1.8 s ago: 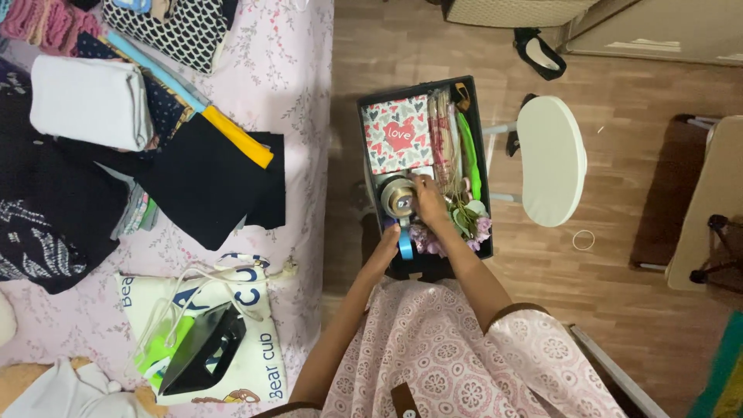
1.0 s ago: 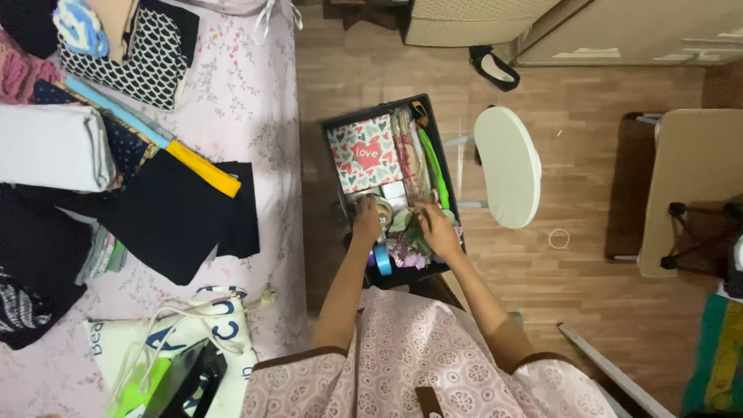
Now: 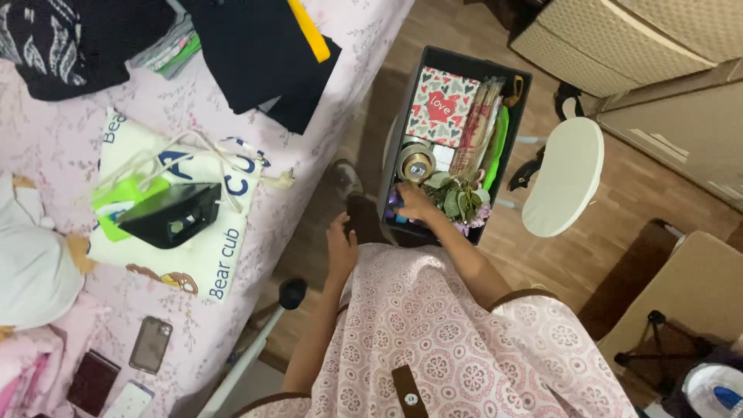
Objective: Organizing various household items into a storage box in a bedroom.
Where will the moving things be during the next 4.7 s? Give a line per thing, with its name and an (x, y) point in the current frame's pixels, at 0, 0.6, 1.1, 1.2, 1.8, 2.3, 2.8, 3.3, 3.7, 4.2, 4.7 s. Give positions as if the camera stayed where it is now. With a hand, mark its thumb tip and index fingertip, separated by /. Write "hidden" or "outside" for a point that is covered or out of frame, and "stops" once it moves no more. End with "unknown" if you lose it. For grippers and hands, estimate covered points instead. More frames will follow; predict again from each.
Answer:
blue ribbon roll: (402, 214) (401, 202) (422, 203) (425, 208) (411, 217) (409, 223) (408, 217) (410, 220) (422, 226) (422, 226) (408, 221)
purple ribbon roll: (394, 200) (390, 198) hidden hidden hidden (402, 210) (402, 210) (404, 207) (409, 208) (414, 210) (400, 201)
left hand: (352, 231)/(344, 213) (381, 212)/(385, 195) (399, 203)/(399, 194) (401, 201)/(401, 192) (384, 213)/(383, 209) (386, 222)/(394, 203) (335, 253)/(330, 239) (352, 241)/(348, 229) (350, 243)/(349, 229) (351, 244)/(349, 232) (395, 219)/(400, 199)
right hand: (396, 211)/(398, 189) (402, 226)/(404, 185) (414, 226)/(427, 189) (417, 228)/(435, 192) (407, 233)/(412, 204) (402, 226)/(411, 202) (412, 229)/(412, 197) (401, 225)/(414, 191) (407, 226)/(417, 206) (415, 212)/(418, 192) (419, 240)/(409, 200)

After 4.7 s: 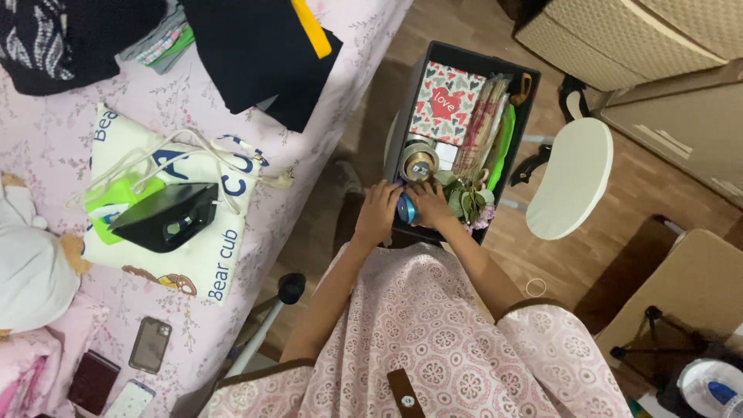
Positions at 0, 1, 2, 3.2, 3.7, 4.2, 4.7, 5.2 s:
blue ribbon roll: (405, 209) (407, 217) (405, 218) (397, 222) (404, 221) (407, 221) (410, 213) (398, 217)
left hand: (392, 207)/(398, 186) (390, 208)/(410, 182) (396, 211)/(402, 197) (388, 220)/(394, 200) (394, 204)/(401, 193) (387, 212)/(394, 197) (392, 208)/(399, 193) (345, 200)/(350, 187)
right hand: (415, 228)/(406, 187) (412, 230)/(412, 196) (401, 228)/(410, 193) (397, 236)/(412, 204) (402, 237)/(414, 200) (411, 242)/(411, 201) (414, 236)/(415, 196) (406, 235)/(403, 197)

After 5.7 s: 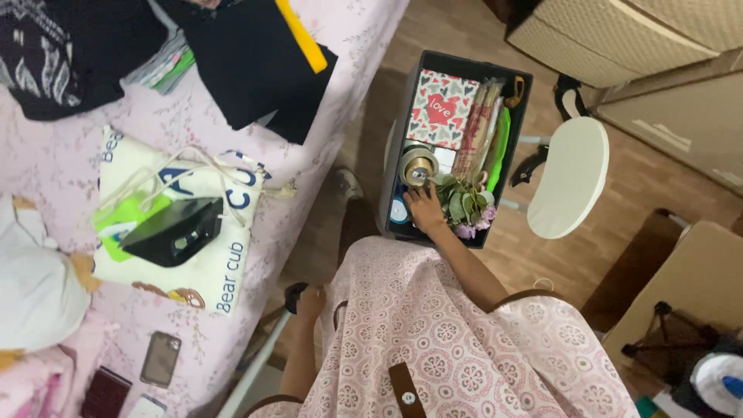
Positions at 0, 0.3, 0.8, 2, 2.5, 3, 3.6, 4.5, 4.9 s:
black clothes iron with white cord: (175, 230) (175, 230) (175, 230) (175, 230) (175, 230) (175, 230) (190, 259) outside outside
left hand: (323, 286)/(320, 290) (337, 276)/(332, 281) (333, 285)/(329, 287) (324, 294)/(321, 293) (271, 318)/(271, 309) (185, 342)/(180, 331) (132, 354)/(133, 341) (20, 384)/(45, 360) outside
right hand: (411, 216)/(405, 194) (409, 214)/(410, 192) (412, 208)/(415, 188) (490, 182)/(496, 164) (309, 256)/(302, 242) (244, 195)/(230, 175) (244, 192)/(251, 191) outside (200, 371)/(170, 356)

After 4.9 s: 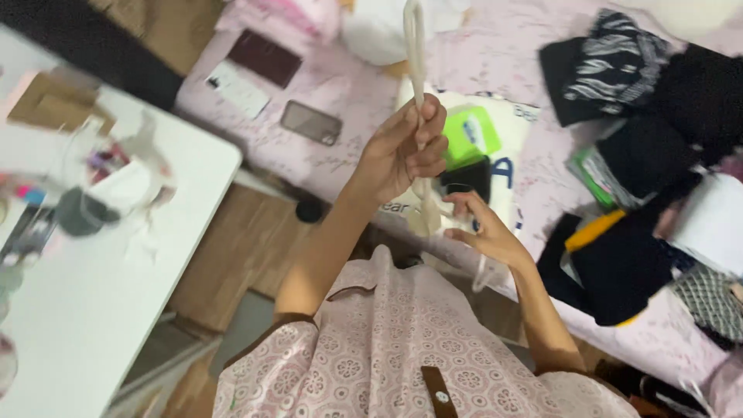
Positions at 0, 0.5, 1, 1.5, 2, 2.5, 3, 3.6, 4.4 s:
black clothes iron with white cord: (467, 180) (453, 189) (458, 172) (459, 178) (475, 174) (462, 153) (474, 134) (483, 139) (480, 152)
left hand: (408, 107)/(423, 117) (379, 170)/(386, 151) (429, 200)/(437, 170) (400, 143)/(411, 160) (386, 127)/(393, 133) (437, 162)/(438, 166) (462, 203)/(469, 172) (458, 194)/(458, 214) (437, 206)/(423, 209)
right hand: (445, 236)/(444, 200) (466, 176)/(465, 168) (416, 177)/(417, 173) (410, 240)/(428, 203) (458, 208)/(451, 200) (446, 184)/(444, 176) (466, 207)/(461, 208) (463, 184)/(456, 187) (443, 191)/(450, 181)

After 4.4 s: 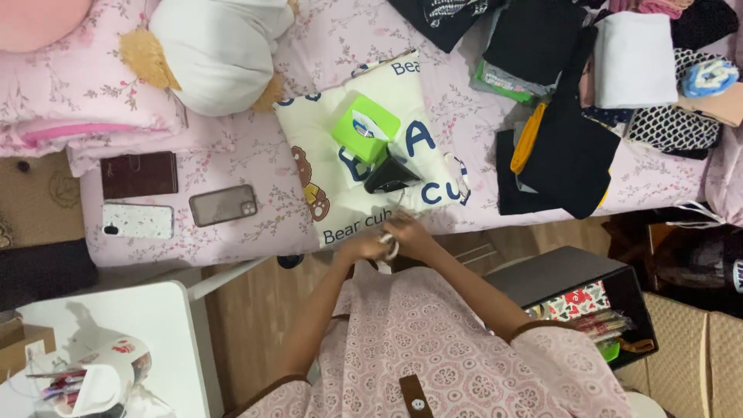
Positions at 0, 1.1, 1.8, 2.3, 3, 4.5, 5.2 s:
black clothes iron with white cord: (391, 174) (466, 236) (675, 314) (696, 270) (727, 272) (718, 289) outside
left hand: (391, 246)/(382, 253) (452, 228)/(487, 214) (670, 298)/(715, 290) (631, 296)/(637, 277) (628, 294)/(628, 280) (648, 323)/(650, 310) (647, 319)/(649, 307)
right hand: (385, 241)/(384, 229) (452, 247)/(449, 253) (671, 306)/(661, 305) (710, 265)/(698, 267) (742, 270)/(719, 280) (696, 279)/(710, 281) outside

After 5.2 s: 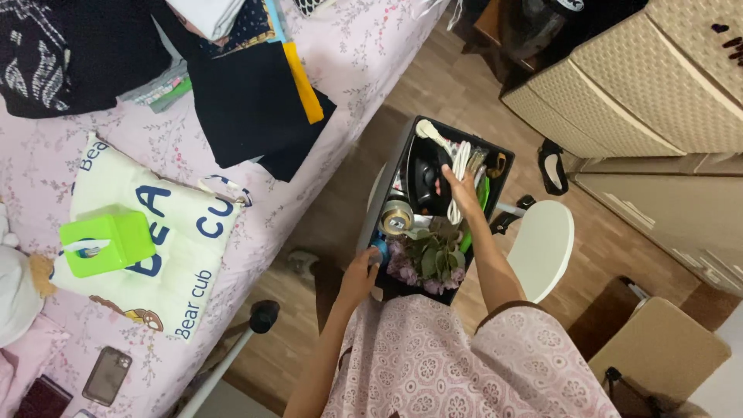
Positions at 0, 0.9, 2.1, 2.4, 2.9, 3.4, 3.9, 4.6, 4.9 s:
black clothes iron with white cord: (430, 176) (438, 176) (437, 172) (433, 171) (429, 173) (433, 169) (427, 184) (424, 218) (420, 203)
left hand: (377, 264)/(376, 249) (380, 264)/(379, 250) (378, 265)/(380, 253) (378, 265)/(379, 254) (377, 266)/(380, 255) (377, 264)/(379, 252) (388, 249)/(389, 239) (424, 192)/(414, 174) (434, 216)/(438, 198)
right hand: (444, 165)/(442, 174) (464, 166)/(453, 175) (448, 158)/(450, 171) (436, 159)/(442, 169) (438, 155)/(449, 157) (453, 167)/(466, 171) (441, 178)/(453, 168) (438, 213)/(444, 193) (441, 209)/(448, 196)

